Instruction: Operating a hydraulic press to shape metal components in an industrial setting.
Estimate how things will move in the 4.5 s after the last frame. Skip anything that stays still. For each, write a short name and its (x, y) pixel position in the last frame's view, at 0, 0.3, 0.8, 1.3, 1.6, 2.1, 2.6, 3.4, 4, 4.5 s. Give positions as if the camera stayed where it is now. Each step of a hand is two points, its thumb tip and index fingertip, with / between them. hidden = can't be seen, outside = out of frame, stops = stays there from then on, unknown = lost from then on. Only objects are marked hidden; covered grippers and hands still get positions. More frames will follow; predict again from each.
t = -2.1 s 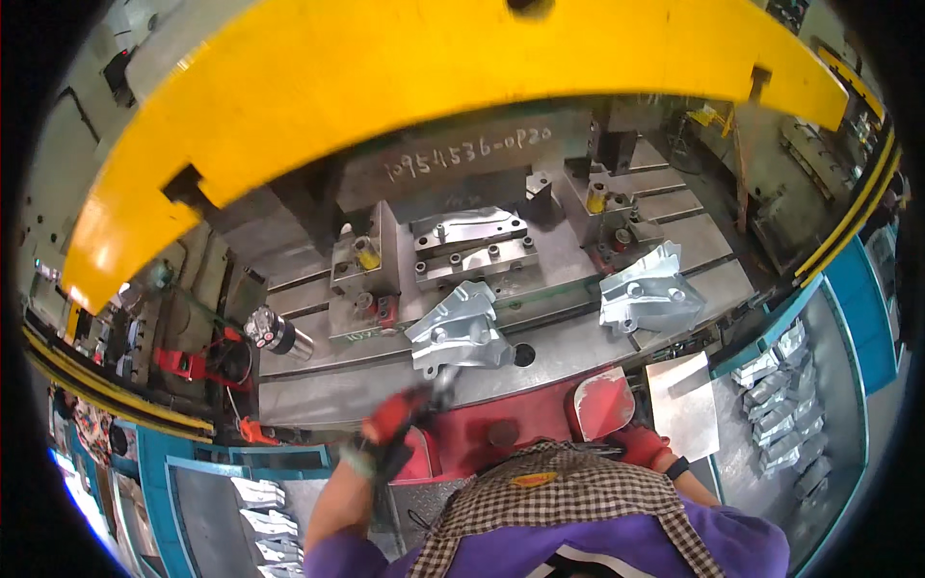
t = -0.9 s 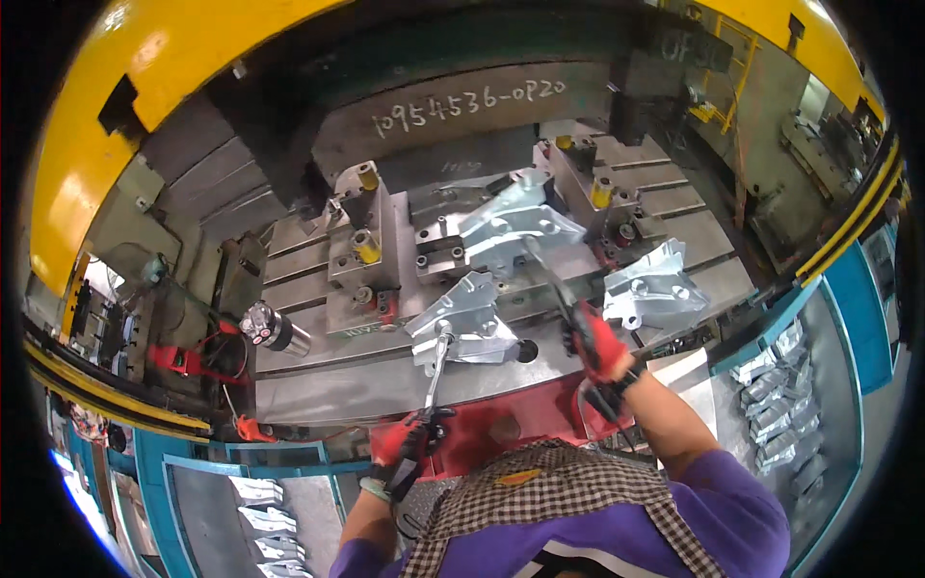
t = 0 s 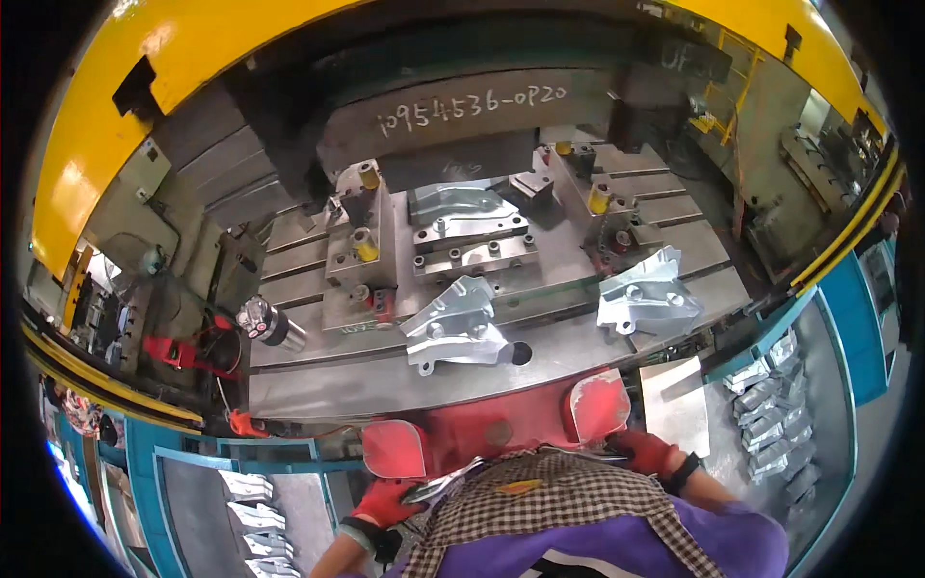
red-handled locking pliers: (441, 484) (440, 478) (441, 476) (455, 467) (432, 268) (438, 238) (417, 383) (441, 464) (447, 486) (447, 478)
red-handled locking pliers: (596, 454) (582, 450) (585, 447) (588, 449) (590, 451) (668, 355) (629, 331) (521, 270) (497, 231) (562, 403)
stamped metal bracket: (461, 207) (461, 207) (461, 207) (461, 207) (461, 207) (464, 202) (447, 316) (457, 325) stops
stamped metal bracket: (646, 295) (646, 295) (646, 295) (646, 295) (646, 295) (647, 296) (593, 265) (460, 206) (457, 207) (465, 203)
left hand: (423, 507)/(425, 479) (423, 499)/(421, 473) (424, 497)/(420, 471) (423, 483)/(426, 470) (429, 293)/(441, 293) (434, 249)/(450, 256) (403, 417)/(421, 417) (423, 492)/(428, 476) (433, 507)/(429, 480) (432, 500)/(427, 473)
right hand: (610, 460)/(600, 435) (592, 458)/(585, 433) (590, 458)/(587, 430) (594, 459)/(589, 434) (602, 462)/(599, 437) (680, 372)/(666, 382) (650, 346)/(636, 355) (536, 294)/(532, 290) (498, 249)/(519, 241) (592, 416)/(575, 399)

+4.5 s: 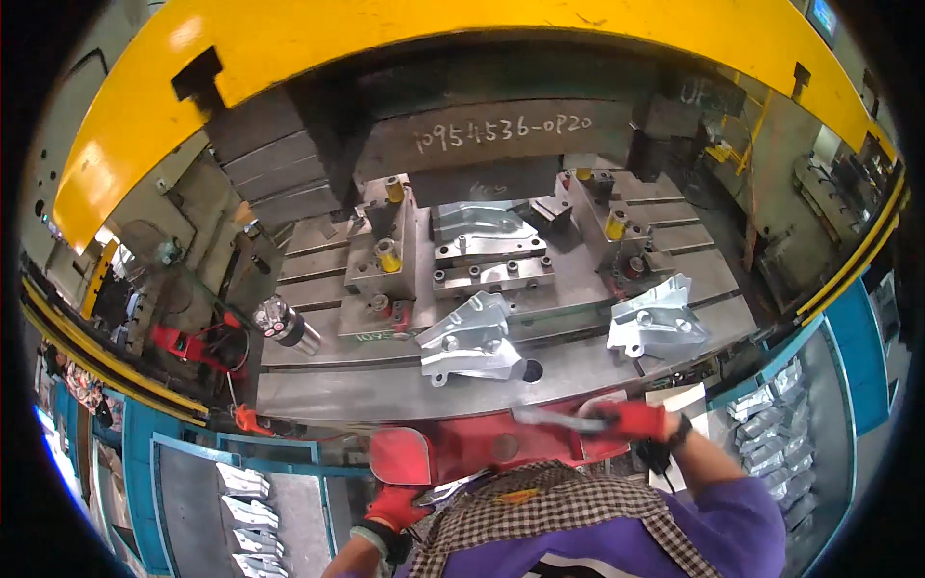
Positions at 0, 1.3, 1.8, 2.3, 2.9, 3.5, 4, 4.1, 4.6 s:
red-handled locking pliers: (448, 490) (440, 488) (456, 281) (468, 255) (432, 403) (427, 431) (440, 496) stops
red-handled locking pliers: (567, 420) (570, 465) (589, 427) (664, 384) (588, 329) (495, 261) (582, 472) stops
stamped metal bracket: (481, 223) (481, 223) (481, 223) (494, 226) (468, 338) stops
stamped metal bracket: (656, 321) (656, 321) (656, 321) (663, 319) (561, 264) (474, 228) stops
left hand: (432, 511)/(429, 484) (428, 507)/(425, 481) (451, 305)/(461, 306) (465, 272)/(484, 277) (421, 430)/(435, 430) (420, 471)/(428, 462) (423, 513)/(424, 486) (425, 513)/(424, 486) (422, 506)/(419, 484)
right hand: (595, 434)/(580, 417) (592, 483)/(589, 456) (602, 452)/(592, 444) (672, 400)/(660, 407) (611, 344)/(598, 356) (495, 263)/(509, 273) (607, 487)/(603, 461) (601, 484)/(598, 456) (589, 476)/(587, 456)

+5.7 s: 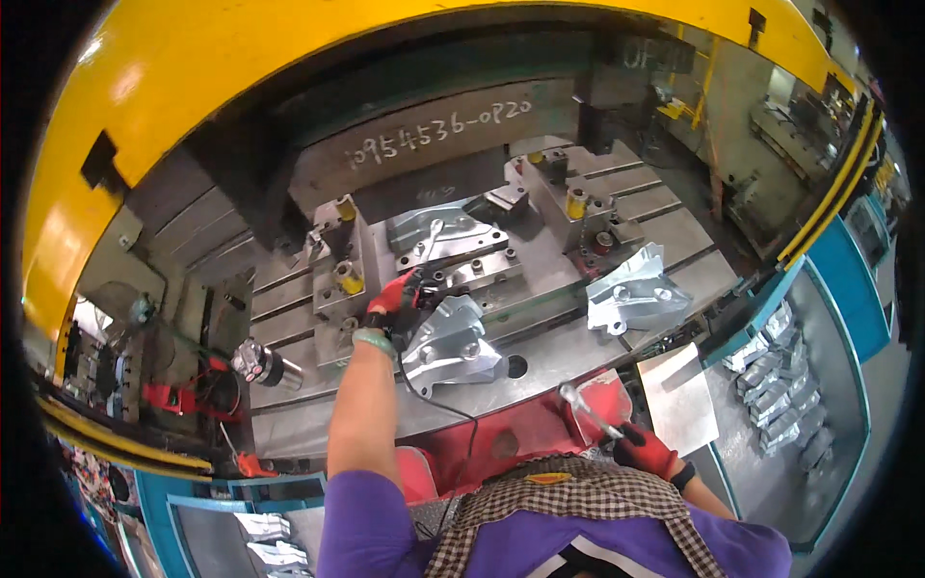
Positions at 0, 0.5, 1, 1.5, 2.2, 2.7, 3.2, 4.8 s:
red-handled locking pliers: (423, 264) (419, 286) (420, 413) (422, 445) (450, 504) (453, 501) (453, 502) (422, 409)
red-handled locking pliers: (598, 422) (655, 348) (549, 308) (462, 255) (583, 454) (580, 453) (585, 452) (483, 274)
stamped metal bracket: (437, 231) (446, 230) (441, 344) (445, 346) (445, 346) (445, 346) (445, 346) hidden
stamped metal bracket: (636, 293) (637, 292) (505, 246) (434, 227) (441, 238) (441, 238) hidden (442, 345)
stamped metal bracket: hidden hidden (634, 292) (634, 292) (634, 292) (634, 292) (634, 292) (444, 231)
left hand: (424, 279)/(433, 272) (400, 299)/(423, 306) (417, 445)/(432, 442) (417, 479)/(426, 469) (442, 522)/(436, 500) (442, 521)/(436, 495) (446, 523)/(435, 502) (420, 456)/(422, 442)
right hand: (618, 443)/(608, 437) (668, 359)/(659, 372) (577, 319)/(563, 326) (466, 261)/(480, 265) (604, 461)/(594, 435) (599, 456)/(589, 430) (600, 458)/(593, 434) (508, 275)/(498, 290)

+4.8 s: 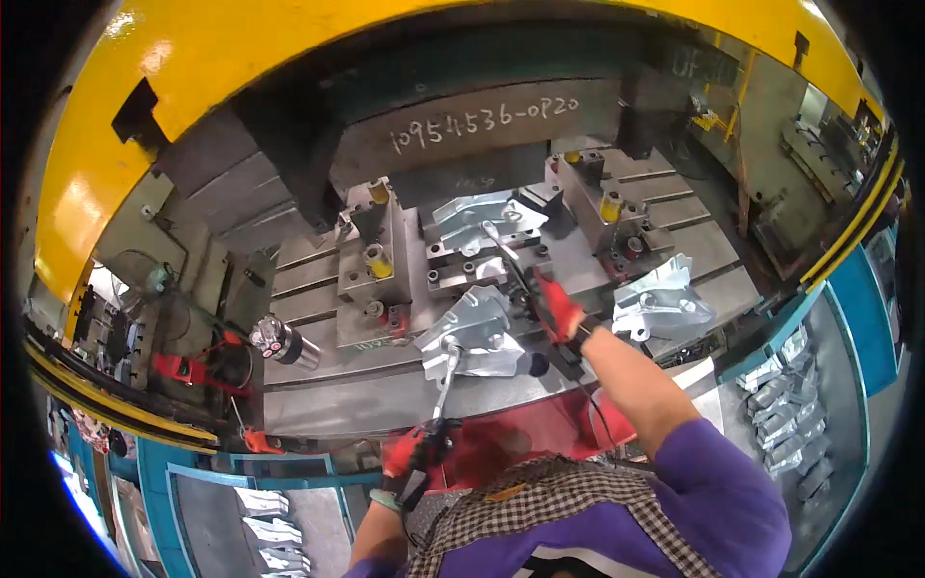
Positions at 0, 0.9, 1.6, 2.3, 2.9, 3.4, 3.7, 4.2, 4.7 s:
red-handled locking pliers: (441, 397) (457, 494) (454, 489) (453, 430) (446, 249) (437, 394) (446, 396) (443, 450) (453, 495)
red-handled locking pliers: (517, 269) (598, 460) (598, 456) (592, 456) (663, 362) (666, 358) (543, 278) (523, 249) (595, 459)
stamped metal bracket: (486, 221) (491, 231) (491, 231) (491, 231) (484, 226) (485, 330) (475, 334) stops
stamped metal bracket: (661, 305) (661, 305) (661, 305) (661, 305) (660, 302) (646, 295) (506, 225) (478, 220) (475, 216)
left hand: (433, 444)/(436, 430) (439, 516)/(436, 487) (446, 509)/(442, 482) (428, 457)/(438, 434) (453, 266)/(465, 269) (426, 426)/(442, 423) (437, 437)/(447, 433) (432, 490)/(440, 475) (439, 517)/(435, 490)
right hand: (543, 272)/(531, 286) (623, 476)/(619, 446) (607, 463)/(602, 436) (616, 466)/(609, 448) (679, 390)/(665, 397) (680, 363)/(666, 376) (566, 285)/(550, 291) (527, 260)/(536, 257) (619, 472)/(613, 446)

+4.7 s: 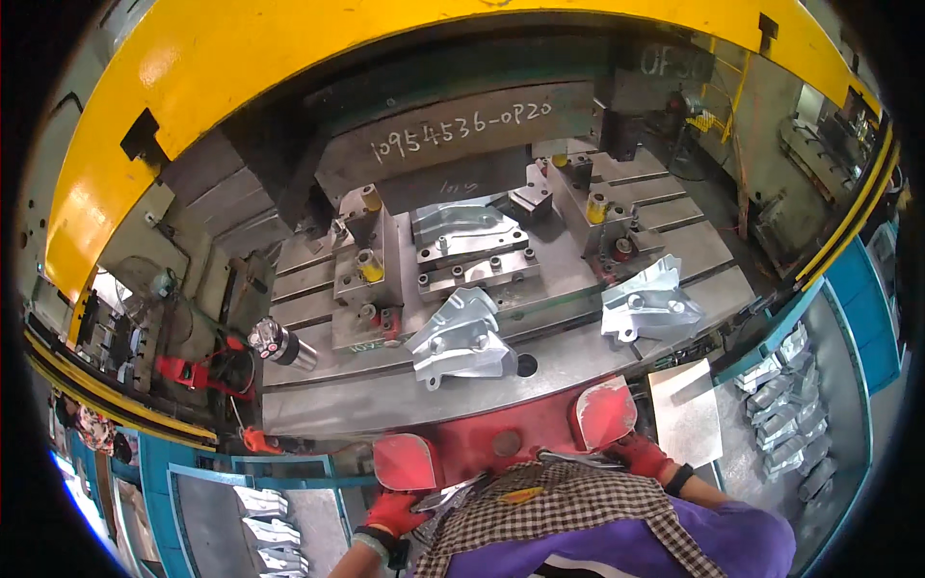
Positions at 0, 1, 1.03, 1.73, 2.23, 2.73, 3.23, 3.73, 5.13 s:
red-handled locking pliers: (445, 494) (449, 492) (449, 491) (445, 256) (421, 335) (428, 396) (437, 469) (444, 494) (430, 304)
red-handled locking pliers: (585, 460) (591, 456) (590, 456) (618, 421) (673, 366) (522, 278) (493, 262) (592, 457) (605, 394)
stamped metal bracket: (462, 221) hidden hidden (465, 229) (458, 270) (462, 335) stops
stamped metal bracket: (650, 303) (650, 303) (650, 303) (650, 303) (651, 301) (484, 227) (461, 224) stops
left hand: (431, 517)/(427, 490) (437, 511)/(434, 484) (438, 512)/(436, 485) (449, 271)/(455, 265) (404, 365)/(422, 373) (424, 437)/(434, 432) (422, 496)/(428, 482) (438, 510)/(436, 486) (415, 337)/(421, 323)
right hand: (610, 472)/(603, 446) (597, 463)/(594, 439) (597, 464)/(594, 440) (633, 441)/(625, 439) (685, 374)/(666, 388) (548, 281)/(533, 290) (499, 274)/(507, 271) (606, 472)/(605, 442) (618, 415)/(600, 417)

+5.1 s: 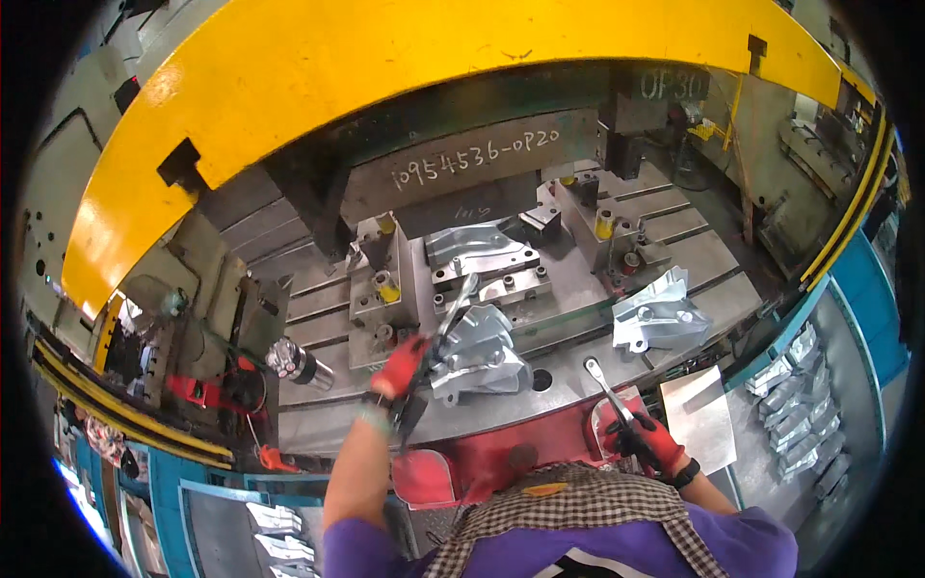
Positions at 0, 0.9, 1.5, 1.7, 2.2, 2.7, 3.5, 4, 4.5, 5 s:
red-handled locking pliers: (445, 324) (477, 352) (439, 500) (445, 504) (458, 503) (455, 496) (425, 398) (453, 392) (432, 428) (424, 437)
red-handled locking pliers: (619, 405) (648, 371) (581, 375) (569, 372) (565, 366) (560, 351) (607, 336) (599, 337) (614, 390) (621, 419)
stamped metal bracket: (476, 249) (543, 292) (470, 373) (448, 379) (458, 385) (471, 388) (530, 396) (531, 414) (502, 416) (487, 413)
left hand: (432, 356)/(437, 343) (438, 383)/(451, 386) (491, 454)/(509, 461) (494, 462)/(511, 467) (473, 505)/(495, 509) (468, 456)/(497, 461) (430, 431)/(457, 424) (496, 438)/(506, 421) (482, 447)/(495, 428) (470, 447)/(480, 421)
right hand: (632, 424)/(614, 427) (654, 405)/(629, 401) (599, 375)/(572, 369) (592, 371)/(555, 366) (591, 366)/(548, 360) (574, 361)/(545, 359) (619, 357)/(593, 349) (623, 337)/(590, 348) (624, 381)/(606, 405) (620, 398)/(611, 412)

